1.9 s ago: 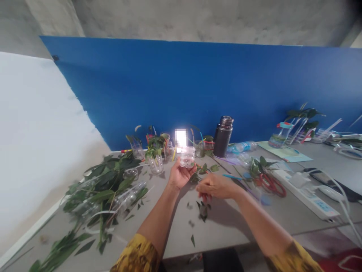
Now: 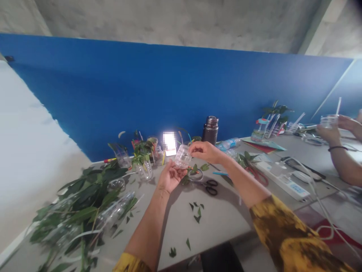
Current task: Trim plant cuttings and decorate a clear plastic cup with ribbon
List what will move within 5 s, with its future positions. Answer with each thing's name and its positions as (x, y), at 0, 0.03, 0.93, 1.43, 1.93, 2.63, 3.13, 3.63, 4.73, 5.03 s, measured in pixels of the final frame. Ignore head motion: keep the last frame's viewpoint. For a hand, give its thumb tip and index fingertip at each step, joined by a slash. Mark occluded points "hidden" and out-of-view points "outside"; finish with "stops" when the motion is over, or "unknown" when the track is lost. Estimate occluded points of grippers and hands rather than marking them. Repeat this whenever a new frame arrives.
clear plastic cup: (183, 157) (183, 157) (178, 160) (181, 174) (178, 180) (181, 198) (175, 183) (174, 175) (175, 172) (181, 178)
white tape roll: (196, 175) (196, 175) hidden hidden hidden (188, 154) (189, 157) (185, 163) (187, 171) (189, 167)
left hand: (175, 159)/(178, 160) (176, 159)/(179, 160) (169, 160)/(172, 155) (182, 168)/(181, 168) (173, 175)/(175, 176) (177, 185)/(185, 185) (173, 174)/(178, 172) (174, 165)/(175, 165) (183, 171)/(183, 170) (180, 170)/(181, 168)
right hand: (192, 154)/(190, 155) (193, 154)/(190, 155) (184, 153)/(188, 159) (183, 166)/(182, 167) (205, 172)/(203, 173) (197, 156)/(195, 160) (192, 166)/(191, 166) (189, 170)/(186, 172) (190, 169)/(191, 171) (188, 173)/(189, 175)

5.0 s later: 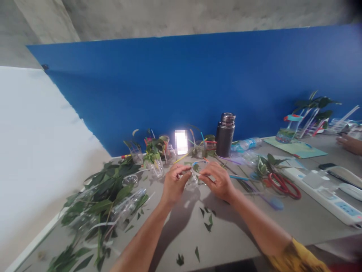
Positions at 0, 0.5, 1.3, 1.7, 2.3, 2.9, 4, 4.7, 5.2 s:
white tape roll: (200, 169) (200, 168) (200, 169) (200, 169) (199, 175) (200, 175) (192, 182) (191, 188) (187, 188)
black-handled scissors: (225, 197) (225, 197) (225, 197) (225, 197) (225, 197) (225, 197) (225, 197) (222, 190) (230, 183)
left hand: (191, 172)/(192, 169) (192, 173)/(190, 172) (192, 174)/(190, 174) (192, 175)/(189, 179) (192, 173)/(191, 170) (191, 174)/(191, 176) (185, 171)/(187, 176) stops
right hand: (199, 176)/(200, 178) (197, 179)/(198, 181) (196, 181)/(197, 182) (196, 179)/(198, 182) (197, 176)/(197, 180) (198, 174)/(199, 179) (186, 191)/(188, 169) (227, 192)/(227, 188) (234, 189)/(232, 184)

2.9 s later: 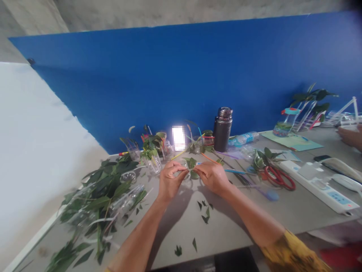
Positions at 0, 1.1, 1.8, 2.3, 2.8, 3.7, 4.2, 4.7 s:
clear plastic cup: (182, 173) (185, 176) (184, 169) (183, 170) (191, 171) (191, 170) (191, 169) (188, 168)
white tape roll: (197, 170) (189, 177) (188, 183) (184, 183) (190, 193) (191, 187) (191, 187) (187, 184)
black-handled scissors: (222, 190) (222, 190) (219, 184) (227, 177) (209, 176) (236, 190) (231, 185) (232, 184)
left hand: (188, 170)/(188, 171) (182, 167)/(184, 171) (182, 167)/(182, 169) (182, 169)/(183, 170) (191, 178)/(191, 179) (186, 169)/(187, 170) (182, 166)/(182, 167) (182, 166)/(183, 167)
right hand: (195, 169)/(197, 174) (183, 186)/(185, 165) (224, 186)/(225, 182) (231, 183)/(229, 178) (210, 183)/(217, 178) (246, 201)/(249, 194) (243, 186)/(239, 187) unknown

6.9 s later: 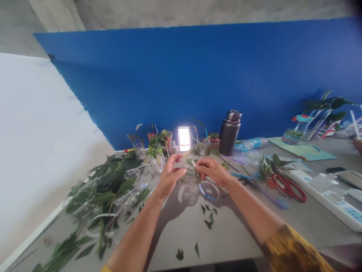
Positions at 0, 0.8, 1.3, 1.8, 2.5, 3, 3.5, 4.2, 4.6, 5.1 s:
clear plastic cup: (189, 176) (189, 167) (191, 167) (190, 169) (185, 172) (184, 172) (183, 175) (182, 177) (188, 170) (185, 162)
white tape roll: (209, 190) (206, 190) (207, 190) (210, 187) (206, 190) (203, 184) (207, 194) (196, 188) (201, 174) (195, 177)
left hand: (185, 171)/(184, 161) (195, 173)/(188, 161) (197, 175)/(187, 160) (196, 174)/(189, 162) (189, 166)/(187, 163) (185, 164)/(183, 161) (184, 163)/(182, 162) (182, 163)/(186, 166) (182, 162)/(185, 160) (186, 165)/(181, 157)
right hand: (194, 168)/(197, 172) (200, 161)/(201, 165) (198, 163)/(199, 162) (198, 164)/(197, 169) (193, 171)/(191, 171) (194, 170)/(195, 167) (193, 172)/(191, 165) (192, 173)/(190, 169) (197, 166)/(198, 169) (205, 156)/(203, 161)

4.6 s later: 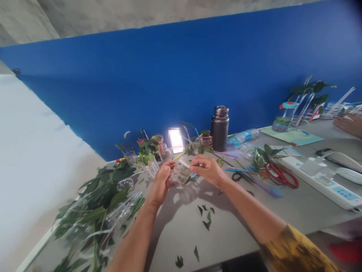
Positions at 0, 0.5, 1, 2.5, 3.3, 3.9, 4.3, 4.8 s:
clear plastic cup: (180, 173) (175, 165) (169, 164) (175, 171) (181, 175) (182, 175) (183, 175) (177, 175)
white tape roll: (193, 175) (188, 179) hidden (197, 175) (198, 180) (200, 180) (197, 183) (195, 198)
left hand: (172, 166)/(177, 163) (177, 169)/(172, 161) (174, 168)/(168, 160) (170, 167)/(174, 165) (173, 168)/(188, 177) unknown
right hand: (188, 168)/(190, 171) (196, 157)/(195, 161) unknown

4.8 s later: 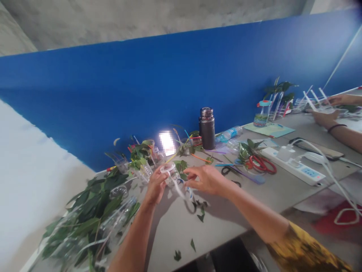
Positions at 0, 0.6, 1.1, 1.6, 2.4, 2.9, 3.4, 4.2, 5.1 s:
clear plastic cup: (170, 175) (174, 174) (173, 174) (173, 174) (180, 180) (177, 178) (176, 179) (176, 176) (175, 173)
white tape roll: (188, 193) (178, 191) (181, 188) (182, 188) (187, 198) (185, 194) (184, 195) (185, 195) (186, 190)
black-handled scissors: (227, 175) (224, 178) (222, 177) (218, 178) (203, 187) (211, 181) (209, 178) (197, 178) (194, 177)
left hand: (171, 172)/(170, 165) (170, 174)/(172, 167) (174, 176)/(169, 166) (172, 176)/(168, 163) (183, 186)/(181, 170) (184, 184)/(180, 169) (183, 182)/(177, 164) (182, 183)/(175, 162) (175, 180)/(172, 161)
right hand: (187, 182)/(183, 175) (234, 184)/(233, 184) (234, 181)/(234, 185) (225, 185)/(227, 187) (202, 194)/(205, 195) (213, 183)/(213, 184) (215, 178)/(210, 182) (192, 184)/(194, 181) (198, 184)/(198, 179)

